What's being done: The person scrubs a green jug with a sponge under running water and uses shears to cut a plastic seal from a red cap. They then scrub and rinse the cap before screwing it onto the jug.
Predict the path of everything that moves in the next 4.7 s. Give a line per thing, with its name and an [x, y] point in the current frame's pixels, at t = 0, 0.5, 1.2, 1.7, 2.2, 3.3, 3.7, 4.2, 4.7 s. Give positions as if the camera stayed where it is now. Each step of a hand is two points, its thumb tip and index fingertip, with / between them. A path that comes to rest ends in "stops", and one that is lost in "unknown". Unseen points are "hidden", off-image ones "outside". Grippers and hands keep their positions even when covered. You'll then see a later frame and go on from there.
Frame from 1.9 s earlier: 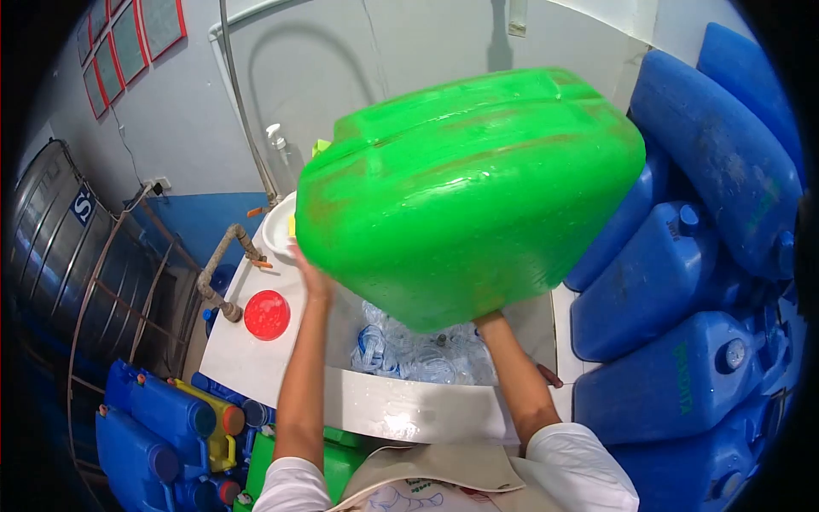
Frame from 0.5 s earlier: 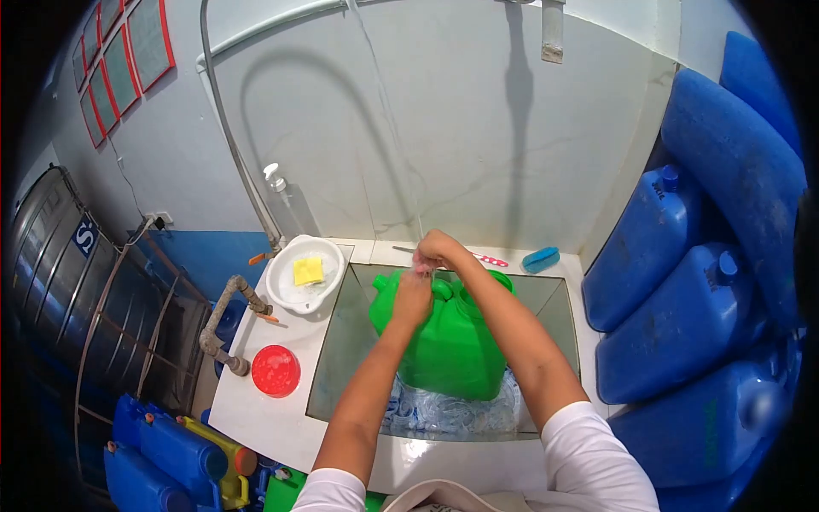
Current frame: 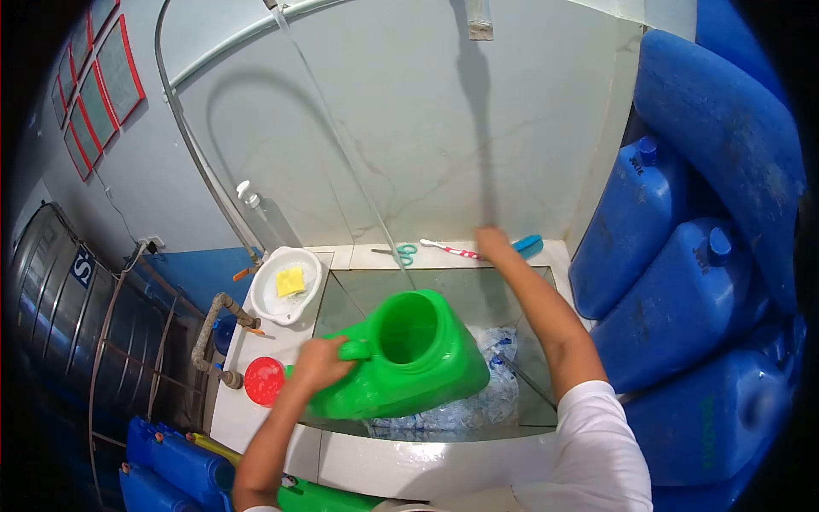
green plastic jug: [397, 365] [314, 355] [335, 371] [342, 369] [347, 363] [433, 334] [466, 357] [466, 389] [466, 389]
large red cap: [265, 381] [265, 381] [265, 381] [265, 381] [265, 381] [265, 381] [265, 381] [265, 381] [310, 323]
blue scrub brush: [526, 246] [459, 264] hidden hidden hidden [529, 251] stops
left hand: [356, 355]/[347, 344] [218, 391]/[216, 356] [257, 415]/[252, 390] [258, 409]/[257, 386] [256, 392]/[257, 370] [417, 285]/[402, 270] [472, 345]/[476, 328] [308, 370]/[280, 344] [321, 331]/[289, 298]
right hand: [477, 239]/[477, 237] [454, 243]/[458, 247] [419, 319]/[410, 327] [425, 342]/[417, 351] [442, 354]/[443, 356] [389, 251]/[386, 257] [395, 260]/[398, 265] [392, 261]/[393, 267] [383, 245]/[381, 251]

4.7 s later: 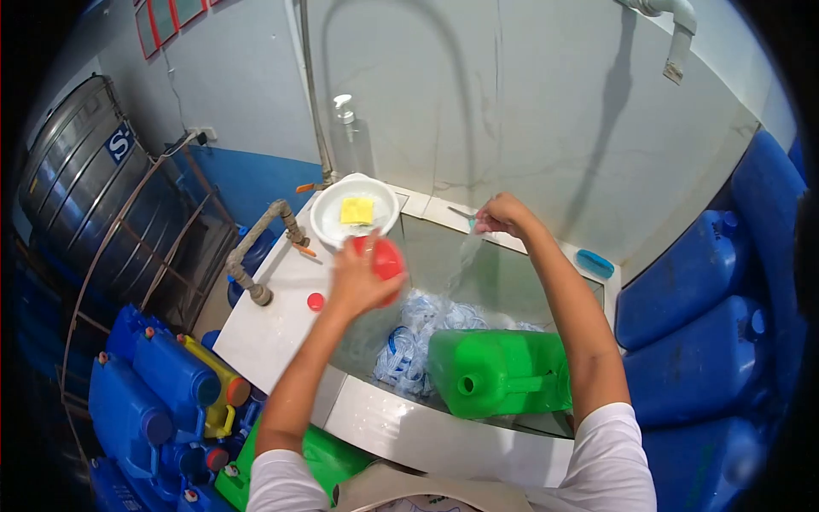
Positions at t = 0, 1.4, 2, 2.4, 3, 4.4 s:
large red cap: [380, 260] [483, 244] [472, 258] [479, 234] [483, 234] [570, 281]
small red cap: [316, 302] [316, 302] [316, 302] [316, 302] [316, 302] [480, 264]
left hand: [398, 273]/[372, 228] [479, 251]/[479, 249] [484, 243]/[484, 243] [478, 251]/[482, 247] [414, 255]/[414, 239] [487, 256]/[487, 255]
right hand: [483, 208]/[479, 212] [483, 201]/[477, 203] [483, 198]/[475, 201] [481, 205]/[480, 210] [487, 265]/[477, 256] [599, 261]/[591, 262]

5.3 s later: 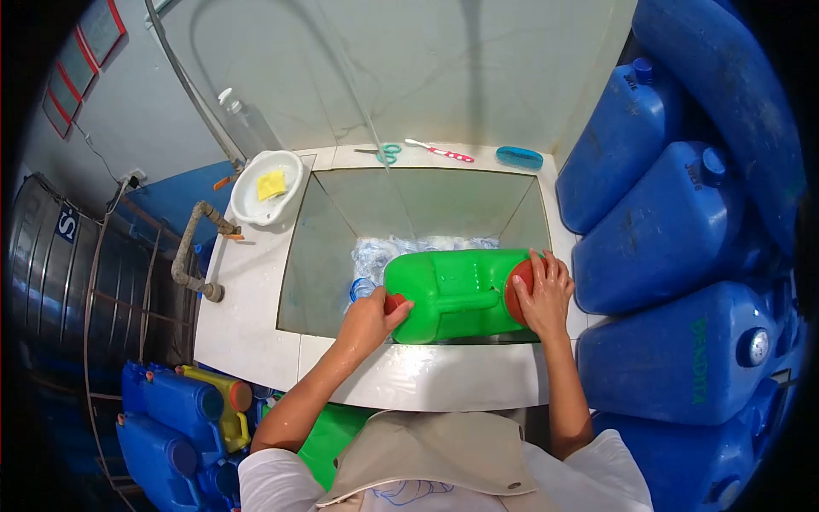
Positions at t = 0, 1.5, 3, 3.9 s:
green plastic jug: [458, 296] [458, 300] [400, 257] [425, 249]
large red cap: [522, 292] [542, 310] [382, 186] [444, 173]
left hand: [406, 301]/[386, 304] [417, 324]/[420, 308] [367, 239]/[350, 241] [404, 207]/[401, 195]
right hand: [516, 277]/[533, 250] [518, 296]/[512, 290] [369, 133]/[364, 137] [369, 142]/[369, 143]

